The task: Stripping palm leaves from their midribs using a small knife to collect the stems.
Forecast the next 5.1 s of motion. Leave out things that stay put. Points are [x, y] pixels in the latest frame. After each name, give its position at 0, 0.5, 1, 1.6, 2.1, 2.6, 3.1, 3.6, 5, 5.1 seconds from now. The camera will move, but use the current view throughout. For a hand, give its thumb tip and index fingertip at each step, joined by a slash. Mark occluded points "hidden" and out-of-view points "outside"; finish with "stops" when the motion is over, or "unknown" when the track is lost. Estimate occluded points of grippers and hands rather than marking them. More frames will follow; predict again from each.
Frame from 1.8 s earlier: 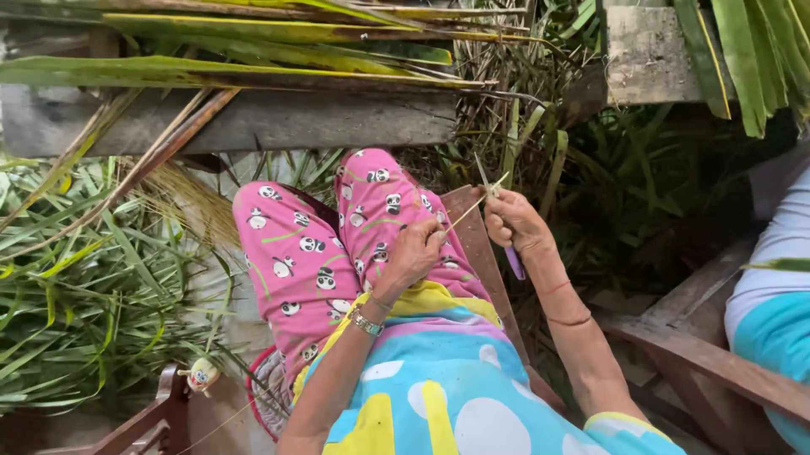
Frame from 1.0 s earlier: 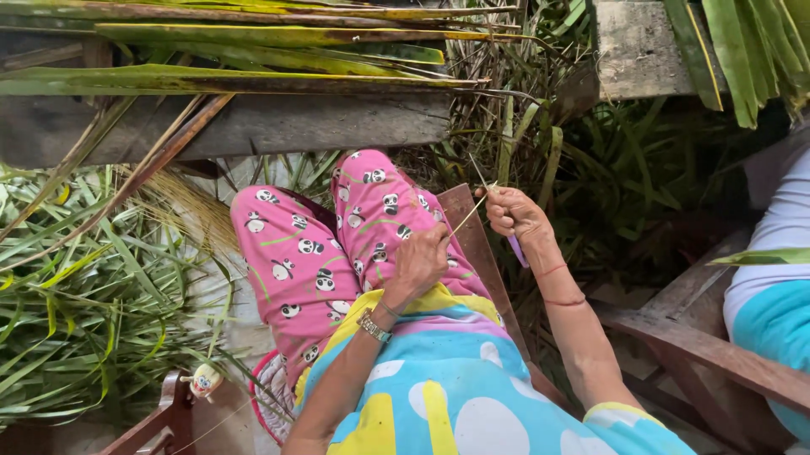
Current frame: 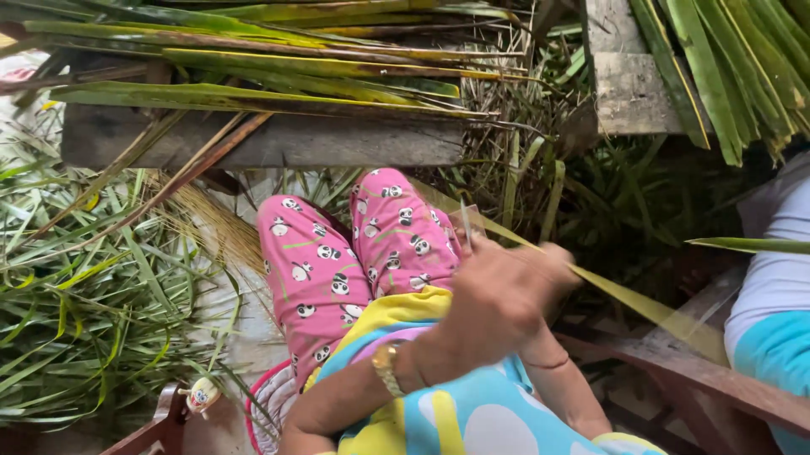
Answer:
small knife with purple handle: [467, 230] [472, 261] [478, 261] [485, 260] [485, 261] [478, 263] [484, 258] [484, 263] [444, 197] [453, 193]
thin pale palm midrib: [544, 257] [349, 175] [122, 312] [194, 272] [175, 231] [184, 237] hidden hidden hidden hidden
left hand: [556, 271]/[569, 263] [397, 247]/[393, 233] [217, 306]/[208, 309] [222, 309]/[217, 310] [245, 261]/[242, 262] [275, 283]/[273, 279] [246, 292]/[236, 285] [280, 153]/[275, 143] [413, 156]/[413, 148] [418, 163]/[421, 155]
right hand: [502, 228]/[495, 225] [461, 244]/[459, 243] [469, 240]/[461, 237] [472, 238]/[465, 235] [473, 238]/[465, 236] [466, 240]/[462, 242] [473, 234]/[467, 234] [477, 243]/[470, 242] [437, 187]/[436, 162] [445, 182]/[444, 156]

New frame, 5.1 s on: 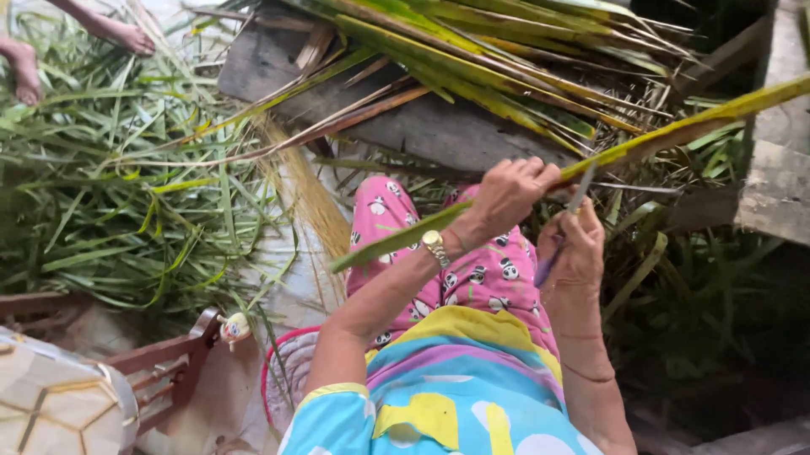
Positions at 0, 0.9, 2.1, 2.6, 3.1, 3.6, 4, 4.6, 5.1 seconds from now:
small knife with purple handle: [566, 225] [596, 239] [564, 330] [560, 331] [556, 304] [589, 276] [620, 243] [729, 224] [778, 254]
long green palm leaflet with midrib: [576, 171] [581, 224] [670, 180] [658, 180] [654, 173] [642, 151] [655, 143] [653, 206] [548, 259]
dried reddish-brown leaf strip: [437, 174] [504, 121] [523, 143] stops
left hand: [542, 185]/[550, 178] [491, 181]/[473, 168] [522, 263]/[516, 274] [517, 265]/[512, 270] [518, 261]/[514, 263] [534, 248]/[528, 249] [533, 256]/[524, 257] [453, 292]/[433, 301] [350, 309]/[346, 321]
right hand: [563, 213]/[569, 187] [600, 221]/[589, 249] [543, 313]/[541, 326] [547, 315]/[540, 325] [544, 291]/[539, 296] [568, 271]/[575, 249] [600, 235]/[606, 214] [710, 206]/[731, 190] [758, 226]/[783, 219]

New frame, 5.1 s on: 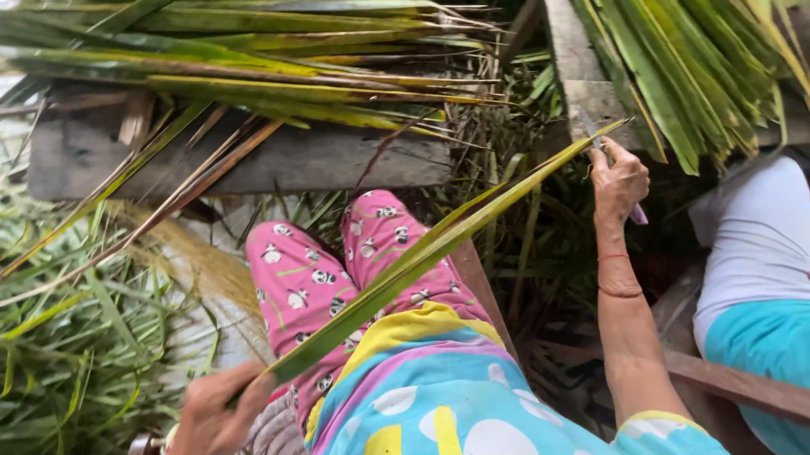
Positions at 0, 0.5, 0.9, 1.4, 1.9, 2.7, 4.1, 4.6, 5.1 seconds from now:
small knife with purple handle: [613, 167] [564, 205] [510, 248] [501, 262] [507, 269] hidden [473, 274] [463, 262] [457, 255]
long green palm leaflet with midrib: [443, 244] [376, 258] [569, 166] [517, 183] [547, 184] [518, 140] [514, 161] [506, 156] [501, 156]
left hand: [269, 378]/[271, 391] [255, 340]/[264, 338] [453, 267]/[461, 267] [455, 217]/[461, 226] [483, 255]/[484, 255] [492, 223]/[498, 227] [460, 257]/[461, 257] [451, 252]/[454, 250] [444, 250]/[448, 247]
right hand: [591, 151]/[605, 139] [605, 176]/[599, 178] [491, 276]/[491, 248] [495, 275]/[483, 251] [498, 273]/[495, 267] [524, 263]/[518, 261] [468, 271]/[464, 245] [458, 266]/[456, 240] [449, 258]/[451, 240]

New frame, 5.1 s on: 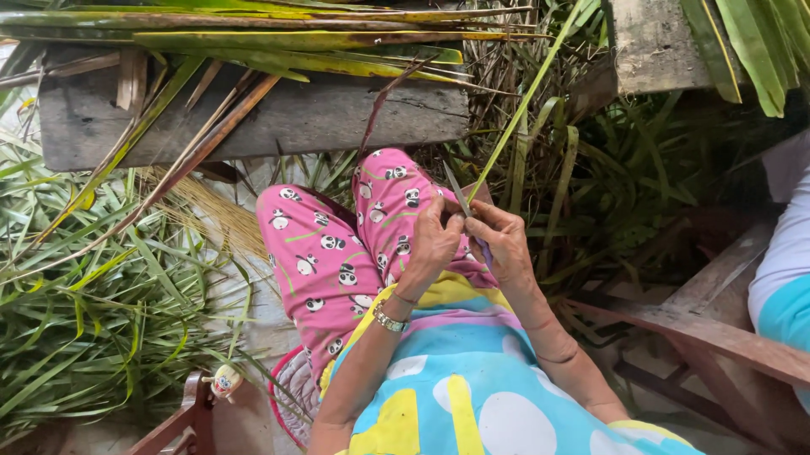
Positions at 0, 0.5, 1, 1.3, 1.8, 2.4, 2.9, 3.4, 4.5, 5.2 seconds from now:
small knife with purple handle: [472, 219] [476, 206] [505, 189] [476, 199] [498, 186] [487, 206] [496, 201] [538, 190] [532, 196] [509, 199]
long green palm leaflet with midrib: [525, 104] [521, 105] [531, 132] [518, 122] [503, 158] [477, 187] [467, 205] [424, 250] [480, 195] [533, 172]
left hand: [458, 213]/[463, 210] [450, 221]/[454, 220] [430, 246]/[434, 244] [460, 197]/[460, 203] [420, 247]/[419, 250] [449, 223]/[450, 225] [457, 219]/[461, 219] [428, 261]/[432, 264] [503, 189]/[504, 183] [461, 223]/[470, 224]
right hand: [463, 222]/[466, 203] [467, 206]/[470, 192] [500, 172]/[500, 163] [468, 190]/[470, 178] [491, 173]/[491, 162] [484, 184]/[483, 176] [488, 186]/[488, 176] [541, 163]/[533, 155] [529, 197]/[530, 165] [510, 194]/[506, 179]

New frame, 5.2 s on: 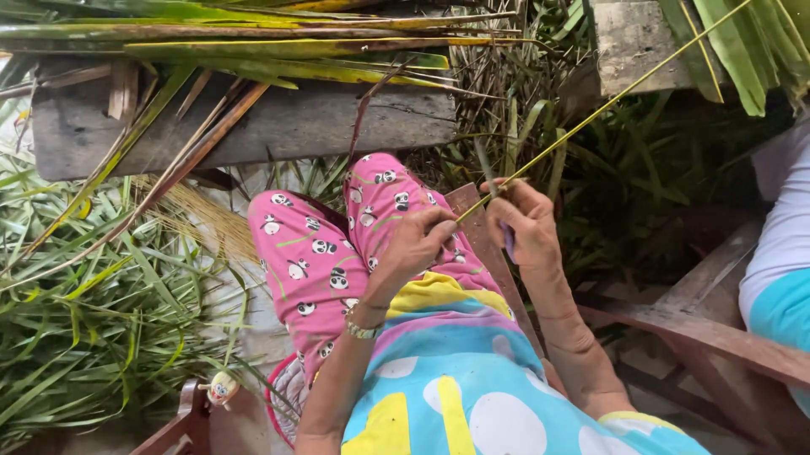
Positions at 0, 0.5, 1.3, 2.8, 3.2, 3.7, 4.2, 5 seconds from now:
small knife with purple handle: [496, 200] [543, 180] [462, 224] [481, 205] [469, 208] [488, 198] [476, 206] [501, 194]
long green palm leaflet with midrib: [519, 173] [548, 167] [538, 130] [522, 135] [503, 151] [475, 187] [461, 207] [422, 247]
left hand: [450, 225]/[459, 225] [441, 229]/[448, 227] [458, 209]/[457, 214] [430, 239]/[431, 245] [451, 208]/[456, 209] [414, 246]/[416, 244] [448, 223]/[450, 225] [436, 242]/[438, 243]
right hand: [497, 195]/[492, 181] [536, 172]/[533, 161] [462, 232]/[462, 204] [479, 192]/[474, 181] [462, 201]/[459, 191] [484, 186]/[478, 180] [471, 199]/[469, 189] [500, 184]/[492, 178]

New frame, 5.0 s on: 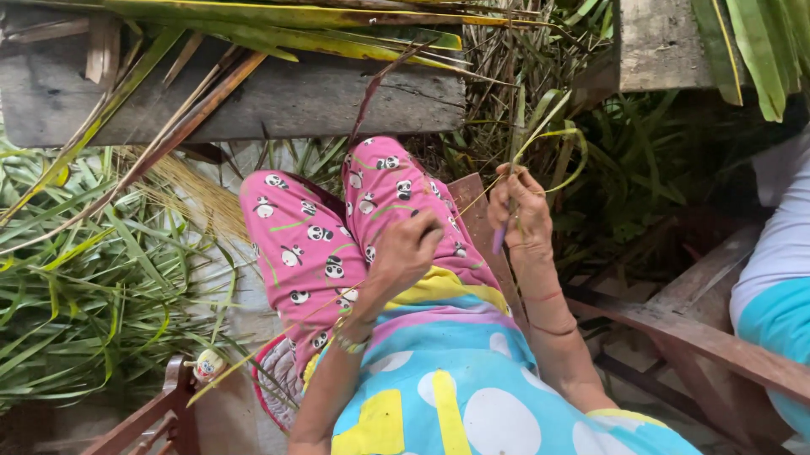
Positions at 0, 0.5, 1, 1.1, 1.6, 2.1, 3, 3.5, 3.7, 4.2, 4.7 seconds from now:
small knife with purple handle: [509, 187] [550, 175] [592, 180] [541, 182] [511, 195] [529, 187] [498, 198] [458, 221] [490, 194] [548, 165] [469, 216]
long green palm leaflet with midrib: [424, 238] [400, 177] [439, 174] [461, 185] [498, 186] [528, 169] [537, 144] [547, 136] [544, 138] [556, 139] [548, 131]
left hand: [440, 234]/[443, 236] [362, 222]/[373, 223] [445, 171]/[452, 169] [471, 177]/[474, 175] [461, 211]/[465, 210] [454, 218]/[459, 217] [446, 222]/[449, 225] [440, 222]/[446, 219] [430, 228]/[434, 233] [401, 246]/[405, 249] [422, 229]/[430, 232]
right hand: [509, 176]/[500, 169] [546, 163]/[546, 159] [573, 176]/[592, 152] [537, 190]/[539, 160] [513, 189]/[508, 171] [517, 183]/[511, 168] [489, 198]/[486, 183] [454, 223]/[450, 206] [480, 205]/[474, 194] [544, 152]/[540, 143] [458, 212]/[454, 199]

